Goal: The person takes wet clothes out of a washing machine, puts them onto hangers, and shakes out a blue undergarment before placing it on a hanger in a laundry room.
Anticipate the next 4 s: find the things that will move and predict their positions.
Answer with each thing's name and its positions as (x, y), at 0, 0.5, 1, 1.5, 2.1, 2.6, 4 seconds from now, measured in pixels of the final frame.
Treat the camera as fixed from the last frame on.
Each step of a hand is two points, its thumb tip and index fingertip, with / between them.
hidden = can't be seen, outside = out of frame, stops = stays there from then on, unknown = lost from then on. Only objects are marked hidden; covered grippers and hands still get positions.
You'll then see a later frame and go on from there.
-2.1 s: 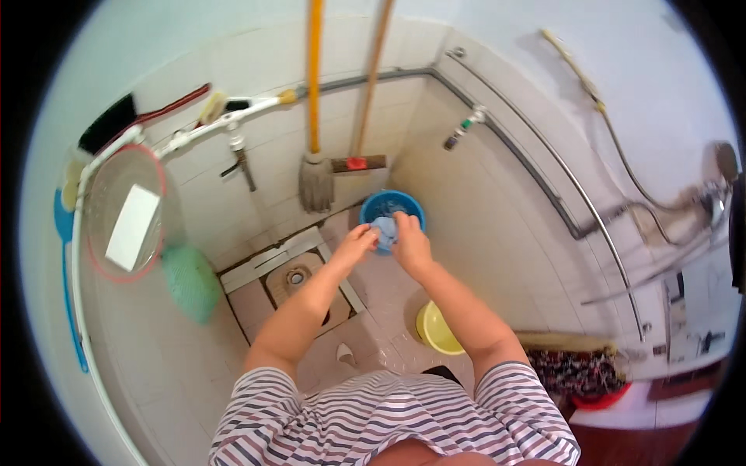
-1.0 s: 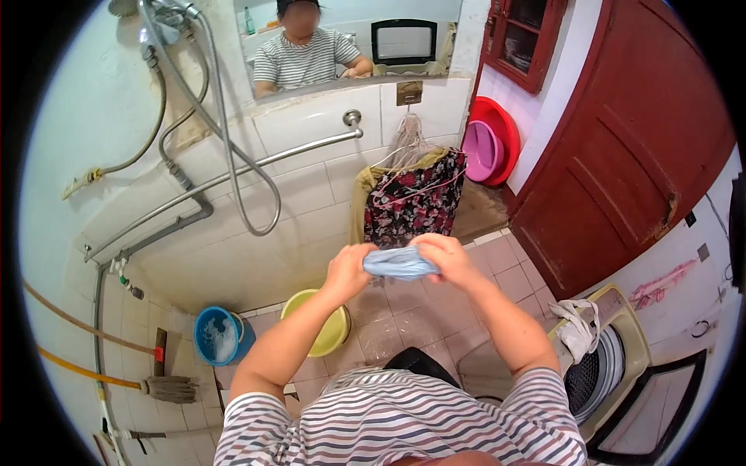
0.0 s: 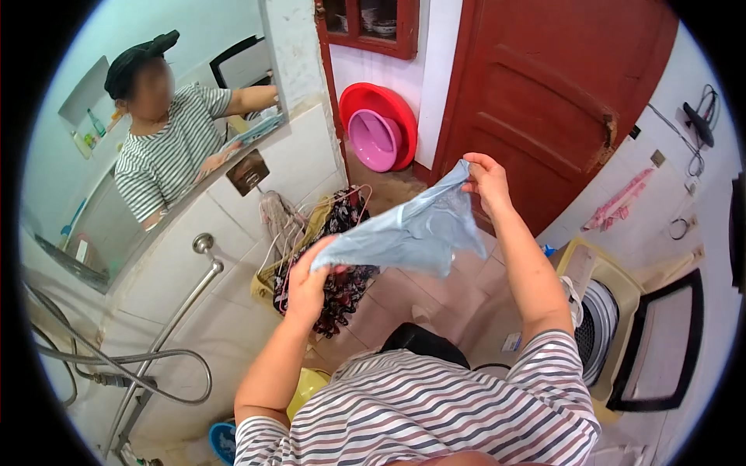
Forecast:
light blue underwear: (410, 233) (425, 141) (430, 145) (421, 158) (433, 103) (391, 107) (468, 114)
left hand: (330, 264)/(335, 241) (413, 109)/(419, 109) (397, 117)/(393, 120) (411, 168)/(411, 171) (421, 111)/(413, 108) (376, 151)/(367, 151) (434, 134)/(424, 143)
right hand: (473, 165)/(468, 156) (441, 142)/(444, 127) (451, 133)/(445, 130) (407, 125)/(398, 126) (442, 84)/(438, 89) (415, 91)/(412, 93) (452, 72)/(444, 76)

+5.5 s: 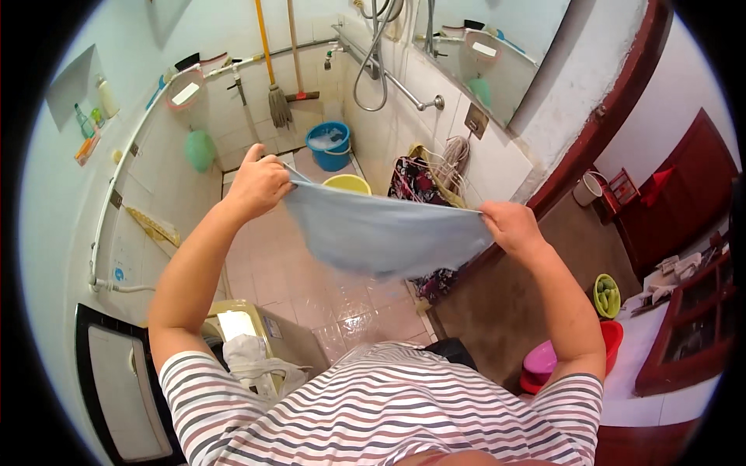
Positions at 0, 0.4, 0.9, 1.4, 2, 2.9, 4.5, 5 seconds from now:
light blue underwear: (385, 233) (376, 170) (373, 269) (377, 204) (385, 221) (371, 274) (339, 188) (379, 233)
pink wire hanger: hidden (465, 229) (465, 229) (465, 229) (465, 229) (442, 190) (401, 187) (412, 188)
left hand: (288, 186)/(279, 187) (266, 158)/(261, 157) (257, 269)/(253, 269) (271, 183)/(267, 180) (389, 203)/(389, 186) (347, 260)/(349, 254) (225, 142)/(244, 123) (292, 203)/(289, 196)
right hand: (488, 218)/(488, 215) (489, 158)/(490, 157) (472, 249)/(473, 249) (479, 165)/(479, 162) (384, 189)/(371, 181) (450, 177)/(452, 175) (425, 196)/(420, 201) (440, 201)/(437, 203)

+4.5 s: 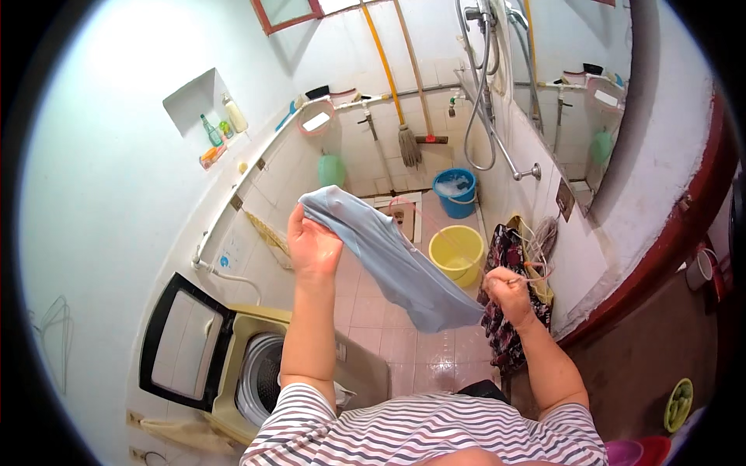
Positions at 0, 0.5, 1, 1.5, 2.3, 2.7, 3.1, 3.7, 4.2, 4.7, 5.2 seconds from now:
light blue underwear: (394, 262) (435, 306) (448, 348) (416, 325) (436, 314) (444, 312) (457, 300) (437, 287) (444, 329) (445, 324) (440, 331)
pink wire hanger: (472, 266) (484, 268) (471, 309) (476, 322) (484, 302) (491, 290) (472, 274) (464, 273) (477, 311) (478, 318) (485, 323)
left hand: (299, 208)/(315, 194) (365, 261)/(366, 253) (409, 343)/(416, 332) (355, 284)/(360, 273) (368, 264)/(378, 255) (373, 270)/(382, 267) (487, 347)/(490, 331) (475, 343)/(481, 327) (416, 294)/(413, 294) (399, 295)/(396, 282) (384, 299)/(388, 301)
right hand: (490, 280)/(484, 284) (506, 288)/(503, 288) (487, 314)/(491, 314) (497, 342)/(497, 341) (491, 312)/(492, 319) (501, 299)/(498, 311) (480, 274)/(478, 287) (474, 282)/(476, 287) (483, 319)/(486, 320) (484, 324)/(486, 324) (491, 328)/(493, 329)

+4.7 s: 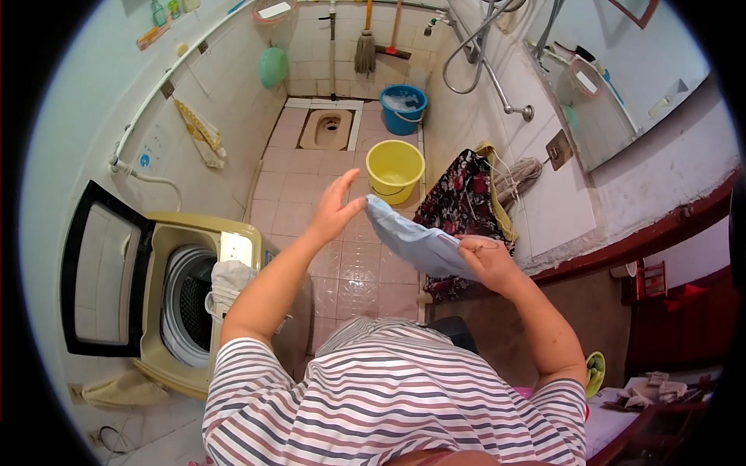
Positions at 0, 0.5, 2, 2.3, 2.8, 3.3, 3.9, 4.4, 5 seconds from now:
light blue underwear: (420, 242) (406, 249) (407, 234) (374, 243) (346, 264) (338, 263) (353, 245) (392, 277) (404, 250)
white bra: (228, 289) (228, 289) (235, 295) (234, 303) (204, 317) (205, 320) (290, 273) (321, 309) (342, 213)
pink wire hanger: (449, 241) (455, 248) (419, 211) (383, 218) (357, 240) (351, 250) (348, 247) (359, 226) (381, 188)
left hand: (366, 201)/(364, 185) (338, 204)/(341, 207) (239, 294)/(235, 290) (208, 308)/(211, 314) (203, 337)/(208, 332) (190, 313)/(194, 303) (288, 254)/(285, 226) (352, 253)/(353, 237) (343, 225)/(334, 209)
right hand: (463, 250)/(463, 250) (470, 256)/(469, 257) (424, 204)/(426, 214) (394, 221)/(396, 226) (361, 245)/(365, 247) (364, 255)/(364, 252) (371, 249)/(360, 242) (360, 263)/(355, 261) (377, 203)/(390, 213)

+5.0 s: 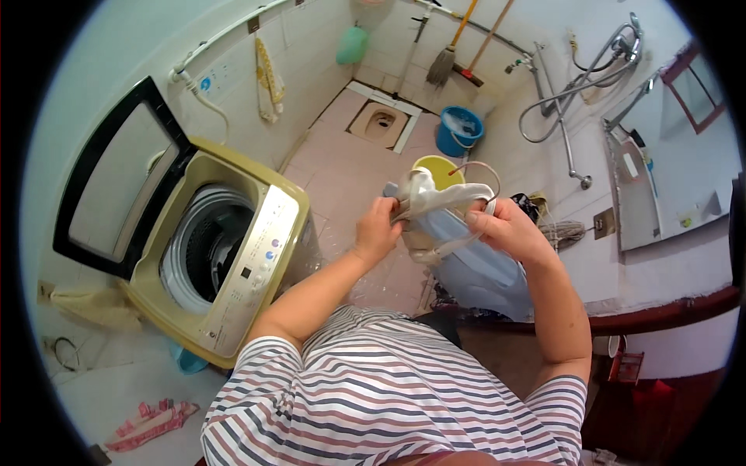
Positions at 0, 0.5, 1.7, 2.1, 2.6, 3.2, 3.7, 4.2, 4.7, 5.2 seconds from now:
light blue underwear: (478, 266) (503, 256) (571, 202) (567, 211) (573, 203) (573, 216) (559, 230) (492, 261) (375, 279) (495, 266)
white bra: (436, 213) (409, 219) (502, 204) (521, 198) (504, 192) (512, 218) (508, 230) (411, 230) (461, 291) (489, 215)
pink wire hanger: (476, 204) (508, 202) (602, 125) (616, 129) (616, 117) (621, 159) (601, 183) (522, 241) (516, 221) (510, 199)
left hand: (402, 222)/(399, 204) (391, 176)/(402, 177) (428, 209)/(428, 207) (405, 208)/(407, 202) (386, 174)/(385, 166) (373, 187)/(379, 184) (365, 187)/(372, 188) (500, 164)/(513, 184) (559, 280)/(567, 283) (560, 189)/(548, 187)
right hand: (470, 216)/(474, 228) (516, 211)/(515, 208) (614, 124)/(603, 120) (631, 131)/(620, 126) (634, 119)/(621, 114) (634, 158)/(625, 154) (617, 196)/(609, 186) (555, 256)/(545, 247) (511, 293)/(505, 274) (537, 227)/(540, 213)

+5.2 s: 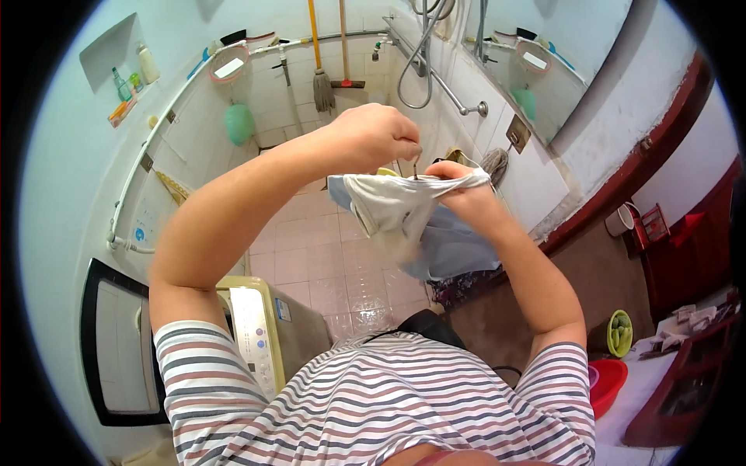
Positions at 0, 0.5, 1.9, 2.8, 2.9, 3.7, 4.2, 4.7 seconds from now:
light blue underwear: (441, 242) (407, 224) (450, 231) stops
white bra: (396, 207) (387, 215) (440, 207) stops
pink wire hanger: (416, 177) (399, 173) (468, 176) hidden hidden hidden hidden hidden
pale green wire hanger: hidden hidden hidden hidden hidden hidden (51, 276) (276, 193)
left hand: (414, 153)/(407, 157) (398, 131)/(392, 138) (402, 231)/(402, 210) unknown
right hand: (432, 193)/(428, 179) (428, 208)/(429, 203) (478, 213)/(482, 214) (313, 252)/(308, 240) (286, 260)/(281, 250) (262, 281)/(259, 272) (155, 293)/(143, 264) (289, 223)/(286, 203)

